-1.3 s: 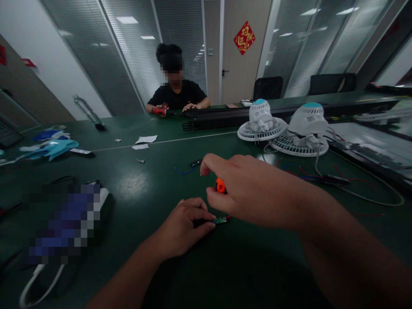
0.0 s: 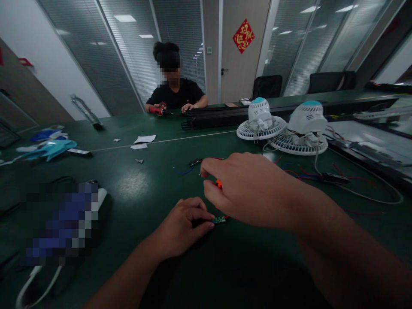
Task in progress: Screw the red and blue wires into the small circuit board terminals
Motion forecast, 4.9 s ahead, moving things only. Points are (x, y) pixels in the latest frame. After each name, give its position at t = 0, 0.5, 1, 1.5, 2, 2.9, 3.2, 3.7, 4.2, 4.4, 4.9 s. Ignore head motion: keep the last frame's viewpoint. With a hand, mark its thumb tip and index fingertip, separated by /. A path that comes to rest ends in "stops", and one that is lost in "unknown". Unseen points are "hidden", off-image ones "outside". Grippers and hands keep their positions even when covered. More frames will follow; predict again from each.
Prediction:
right hand: (168, 178)/(166, 180) (169, 182)/(164, 177) (168, 185)/(164, 176) (158, 186)/(162, 177) (157, 174)/(163, 183) (166, 181)/(162, 171) (166, 181)/(166, 174) (152, 174)/(164, 178) (166, 176)/(164, 173) (167, 178)/(165, 174) (168, 179)/(162, 169)

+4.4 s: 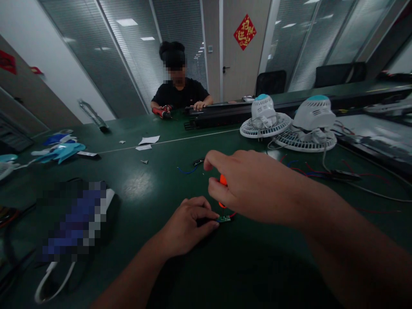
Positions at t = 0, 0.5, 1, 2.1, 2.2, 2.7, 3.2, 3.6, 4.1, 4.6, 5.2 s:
right hand: (171, 177)/(169, 173) (172, 179)/(166, 168) (172, 178)/(166, 167) (172, 179)/(165, 167) (172, 179)/(164, 166) (169, 181)/(169, 169) (165, 184)/(173, 180) (163, 172)/(172, 179) (173, 177)/(168, 170) (170, 178)/(170, 171) (173, 174)/(168, 168)

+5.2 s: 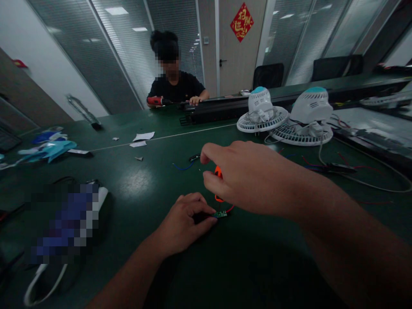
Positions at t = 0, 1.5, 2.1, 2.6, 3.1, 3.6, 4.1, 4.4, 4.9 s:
right hand: (168, 169)/(164, 163) (164, 172)/(159, 159) (162, 174)/(161, 164) (159, 164)/(163, 167) (165, 171)/(160, 161) (162, 174)/(160, 158) (154, 165)/(164, 171) (165, 170)/(161, 161) (155, 179)/(166, 169)

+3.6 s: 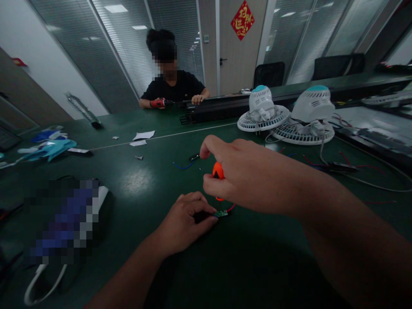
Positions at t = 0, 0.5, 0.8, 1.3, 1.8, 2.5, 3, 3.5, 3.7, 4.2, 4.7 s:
right hand: (163, 173)/(161, 157) (155, 164)/(165, 170) (166, 169)/(162, 160) (156, 179)/(166, 168) (169, 168)/(165, 166) (167, 174)/(166, 162) (149, 165)/(170, 171) (167, 169)/(164, 158) (165, 171)/(164, 159) (143, 170)/(167, 169) (167, 168)/(164, 159)

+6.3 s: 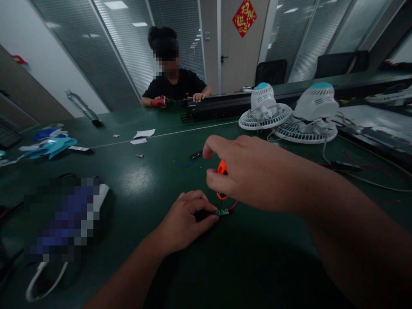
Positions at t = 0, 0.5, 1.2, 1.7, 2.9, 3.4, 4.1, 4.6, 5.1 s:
right hand: (167, 167)/(164, 156) (153, 164)/(169, 167) (168, 168)/(164, 156) (166, 169)/(167, 161) (164, 177)/(167, 161) (170, 164)/(164, 153) (166, 171)/(164, 154) (149, 162)/(166, 165) (166, 168)/(164, 153)

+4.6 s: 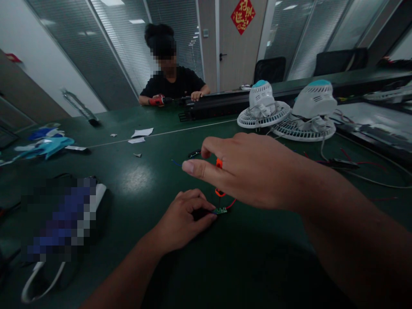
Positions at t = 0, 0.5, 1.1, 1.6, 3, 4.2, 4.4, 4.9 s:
right hand: (145, 161)/(164, 163) (163, 167)/(161, 152) (165, 171)/(163, 153) (163, 176)/(162, 157) (167, 179)/(159, 154) (167, 168)/(163, 153) (166, 169)/(161, 155) (145, 167)/(164, 166)

